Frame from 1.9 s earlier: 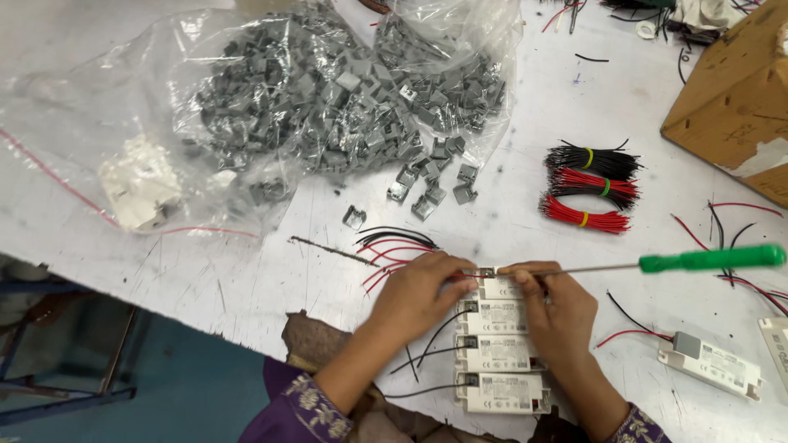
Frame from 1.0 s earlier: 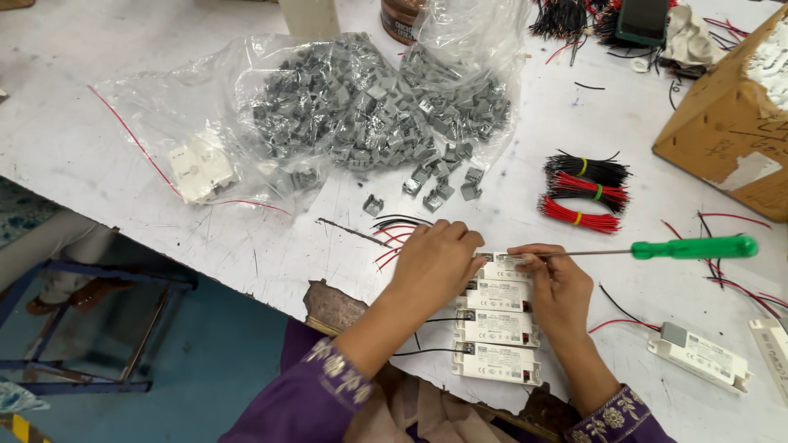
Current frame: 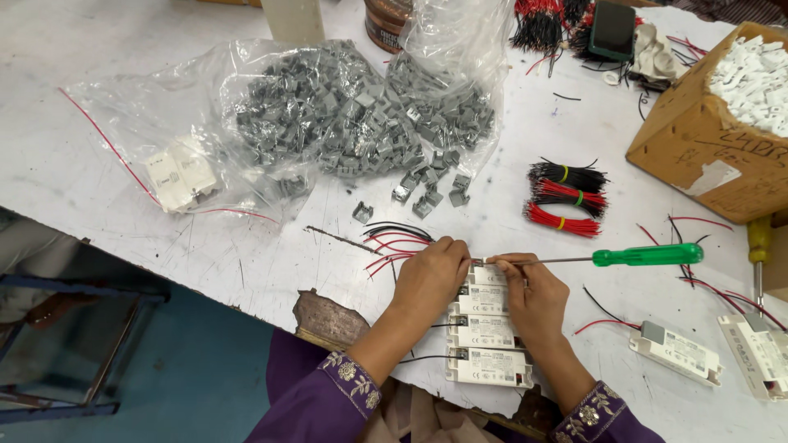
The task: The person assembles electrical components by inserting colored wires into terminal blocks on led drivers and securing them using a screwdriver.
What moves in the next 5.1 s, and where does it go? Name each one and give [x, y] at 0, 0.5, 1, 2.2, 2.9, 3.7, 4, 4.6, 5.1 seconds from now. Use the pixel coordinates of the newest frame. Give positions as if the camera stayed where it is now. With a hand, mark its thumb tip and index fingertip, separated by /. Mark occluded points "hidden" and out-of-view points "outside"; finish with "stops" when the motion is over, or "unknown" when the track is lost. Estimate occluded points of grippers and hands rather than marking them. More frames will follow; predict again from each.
green-handled screwdriver: [598, 258] [590, 266] [578, 264] [595, 285] [570, 295] [631, 289] [621, 326] [612, 325] [603, 328]
white LED driver: [492, 272] [493, 272] [491, 275] [513, 270] stops
short red wire: hidden hidden hidden [461, 296] [460, 290] [445, 283] stops
left hand: [469, 262]/[460, 259] [471, 264]/[461, 261] [464, 267]/[468, 262] [444, 291]/[446, 285] [450, 289]/[443, 286] [401, 254]/[395, 245] [418, 248]/[409, 240] [452, 326]/[445, 318] [451, 320]/[444, 314]
right hand: [503, 262]/[505, 272] [505, 263]/[499, 265] [502, 263]/[497, 260] [496, 293]/[491, 289] [487, 292]/[482, 288] [510, 286]/[499, 284] [495, 321]/[485, 319] stops

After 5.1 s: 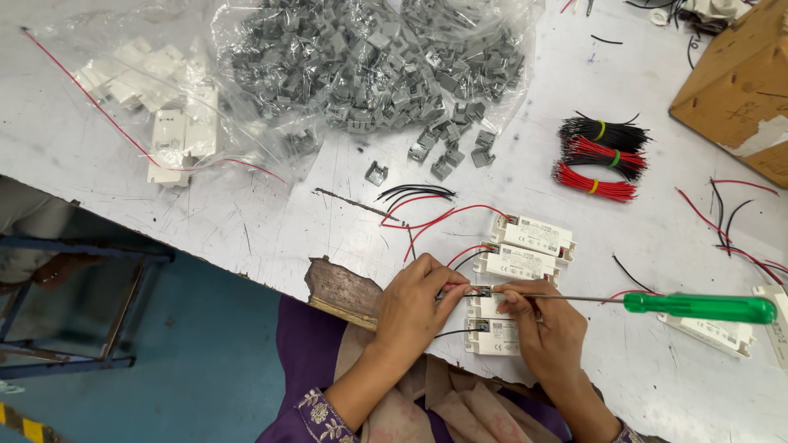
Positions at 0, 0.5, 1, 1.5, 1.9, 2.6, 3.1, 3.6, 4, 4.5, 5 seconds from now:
green-handled screwdriver: [630, 302] [617, 313] [634, 291] [659, 334] [655, 346] [638, 356] [633, 370] [637, 371] [617, 366] [606, 350] [641, 247]
short red wire: hidden hidden hidden hidden hidden [470, 326] [475, 325] hidden hidden hidden [442, 318]
left hand: [467, 289]/[459, 284] [472, 291]/[461, 286] [469, 300]/[459, 284] [425, 217]/[425, 214] [412, 210]/[414, 208] [464, 332]/[458, 327] [470, 332]/[461, 326] [470, 331]/[462, 324] [472, 334]/[462, 325] [474, 334]/[467, 323] [391, 176]/[380, 156]
right hand: [510, 291]/[506, 287] [508, 293]/[503, 287] [510, 290]/[503, 286] [515, 320]/[508, 315] [515, 325]/[507, 321] [512, 328]/[507, 324] [506, 330]/[504, 325] [507, 332]/[506, 327] [502, 329]/[502, 324] [500, 328]/[499, 326] [673, 330]/[667, 329]

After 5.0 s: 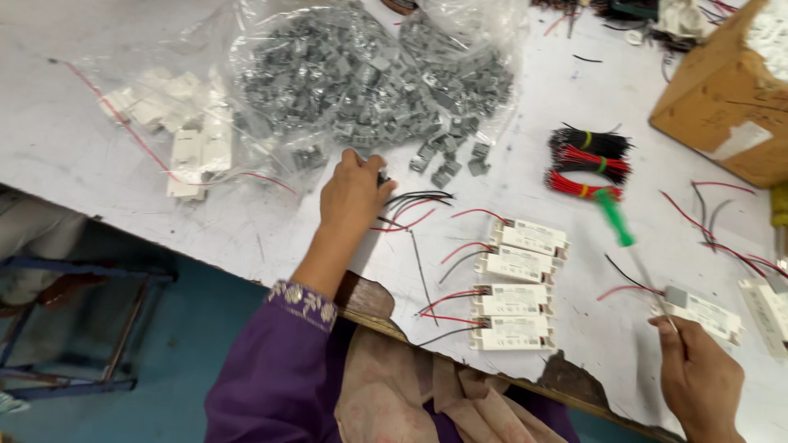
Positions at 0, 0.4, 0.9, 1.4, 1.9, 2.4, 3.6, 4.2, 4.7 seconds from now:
white LED driver: [512, 332] [512, 332] [502, 335] [504, 333] [510, 337] [515, 343] [526, 340] stops
short red wire: [448, 297] [448, 297] [448, 297] [448, 297] [448, 297] [448, 297] [448, 297] [462, 294] [473, 292]
short red wire: [446, 317] [457, 321] [469, 325] [473, 327] [478, 333] [480, 338] [466, 350] stops
gray plastic terminal cover: [380, 177] [518, 320] [493, 331] [486, 326] [493, 332] [500, 342] stops
gray plastic terminal cover: hidden hidden hidden hidden hidden hidden hidden [529, 264] [492, 293]
left hand: [394, 183]/[384, 165] [494, 307]/[494, 293] [467, 336]/[462, 323] [464, 335]/[460, 327] [471, 338]/[462, 333] [476, 342]/[463, 335] [446, 181]/[433, 165] [521, 273]/[523, 245] [465, 300]/[464, 291]
right hand: [664, 322]/[658, 323] [559, 327]/[541, 293] [495, 343]/[488, 312] [484, 341]/[477, 310] [492, 347]/[484, 318] [507, 349]/[502, 312] [560, 334]/[554, 379] [544, 257]/[508, 243] [486, 311]/[487, 279]

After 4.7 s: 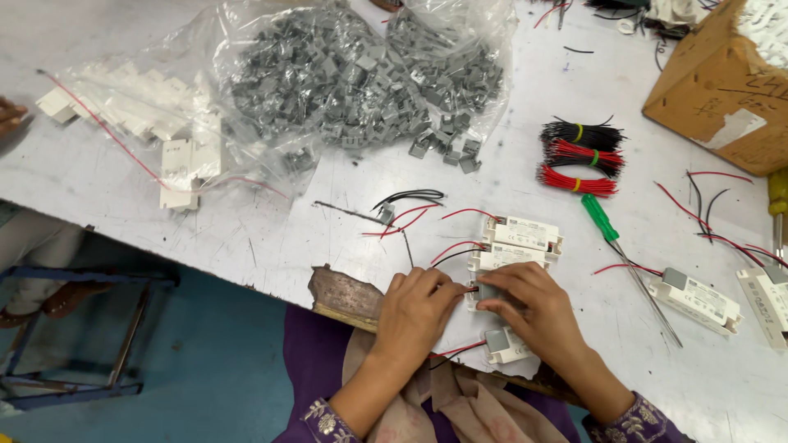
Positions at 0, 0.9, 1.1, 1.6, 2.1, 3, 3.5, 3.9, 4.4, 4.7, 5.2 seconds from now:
white LED driver: [511, 257] [511, 257] [511, 257] [511, 257] [511, 257] [511, 257] [506, 263] [503, 264] [505, 270] [506, 273] [508, 279]
white LED driver: [505, 292] [505, 289] [512, 296] [517, 302] [513, 298] [744, 245] [750, 253] stops
white LED driver: [518, 343] [518, 343] [518, 343] [518, 343] [518, 343] [716, 262] [731, 281] stops
short red wire: [454, 245] [454, 245] [454, 245] [454, 245] [454, 245] [454, 245] [471, 255] [467, 263] [468, 269] [468, 272] [469, 278]
short red wire: [469, 289] [475, 293] [480, 299] [483, 308] [475, 300] [681, 203] stops
gray plastic terminal cover: [488, 290] [479, 287] [488, 295] [488, 295] [492, 296] [645, 253] [724, 230] stops
gray plastic terminal cover: hidden hidden hidden hidden hidden hidden [469, 163] [469, 154] [510, 173] [524, 179] [527, 233]
left hand: [461, 298]/[459, 289] [462, 298]/[457, 293] [467, 303]/[457, 299] [472, 311]/[458, 309] [468, 311]/[453, 310] [436, 288]/[439, 280] [453, 271]/[463, 259] [456, 279]/[461, 268] [454, 291]/[455, 282] stops
right hand: [483, 308]/[483, 276] [479, 303]/[478, 277] [500, 303]/[500, 265] [550, 223]/[547, 261] [517, 232]/[525, 272] [687, 263]/[737, 214] [491, 159]/[488, 145] [459, 165]/[474, 151] [508, 176]/[501, 165] [515, 181]/[502, 158] [531, 249]/[520, 222]

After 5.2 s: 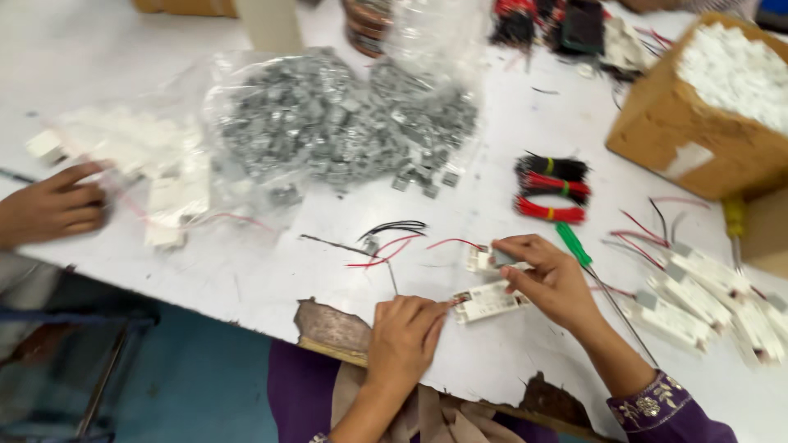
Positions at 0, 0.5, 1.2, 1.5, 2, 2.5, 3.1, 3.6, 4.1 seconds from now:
white LED driver: [490, 300] [482, 307] [492, 305] [487, 316] [489, 317] [488, 317] [502, 316] [506, 302] [489, 310]
white LED driver: [709, 272] [709, 272] [709, 272] [709, 272] [709, 272] [709, 272] [709, 272] [709, 272] [705, 254]
white LED driver: [693, 298] [693, 298] [693, 298] [693, 298] [693, 298] [693, 298] [693, 298] [693, 298] [695, 277]
short red wire: [453, 302] [454, 305] [461, 314] [456, 316] hidden hidden hidden hidden [443, 320]
gray plastic terminal cover: [504, 256] [491, 303] [484, 315] [477, 316] stops
left hand: [443, 319]/[445, 307] [447, 316]/[448, 308] [452, 327]/[452, 318] [450, 327]/[451, 318] [454, 327]/[448, 321] [453, 330]/[446, 321] [449, 330]/[428, 328] stops
right hand: [509, 270]/[497, 245] [494, 325]/[483, 296] [490, 342]/[477, 309] [484, 330]/[471, 302] [481, 326]/[463, 303] [471, 327]/[463, 302] [475, 246]/[483, 296] [480, 291]/[482, 330] [658, 325]/[726, 261]

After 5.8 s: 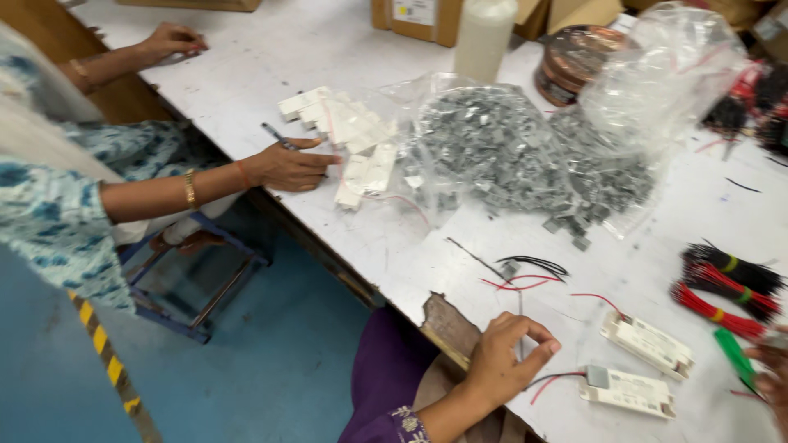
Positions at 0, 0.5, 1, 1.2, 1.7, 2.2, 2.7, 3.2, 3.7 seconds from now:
green-handled screwdriver: [754, 386] [754, 386] [754, 386] [754, 386] [754, 386] [754, 386] [754, 386] [753, 396] outside
white LED driver: [649, 343] [649, 343] [649, 343] [649, 343] [628, 333] [650, 334] stops
gray plastic terminal cover: [776, 340] [623, 417] [677, 320] [640, 308] [628, 308] [691, 297] [718, 351] stops
short black wire: hidden hidden hidden hidden hidden [535, 254] [556, 260] [569, 240] [608, 311]
left hand: [557, 346]/[547, 345] [595, 407]/[599, 404] [629, 321]/[628, 307] [604, 310]/[605, 304] [596, 315]/[594, 305] [599, 305]/[592, 300] [549, 261]/[548, 253] [568, 246]/[567, 243] [609, 315]/[601, 311]
right hand: [778, 344]/[750, 335] [604, 441]/[612, 401] [656, 343]/[662, 314] [633, 322]/[628, 301] [628, 325]/[618, 304] [686, 316]/[684, 294] [711, 369]/[724, 346] [772, 442]/[787, 431] outside

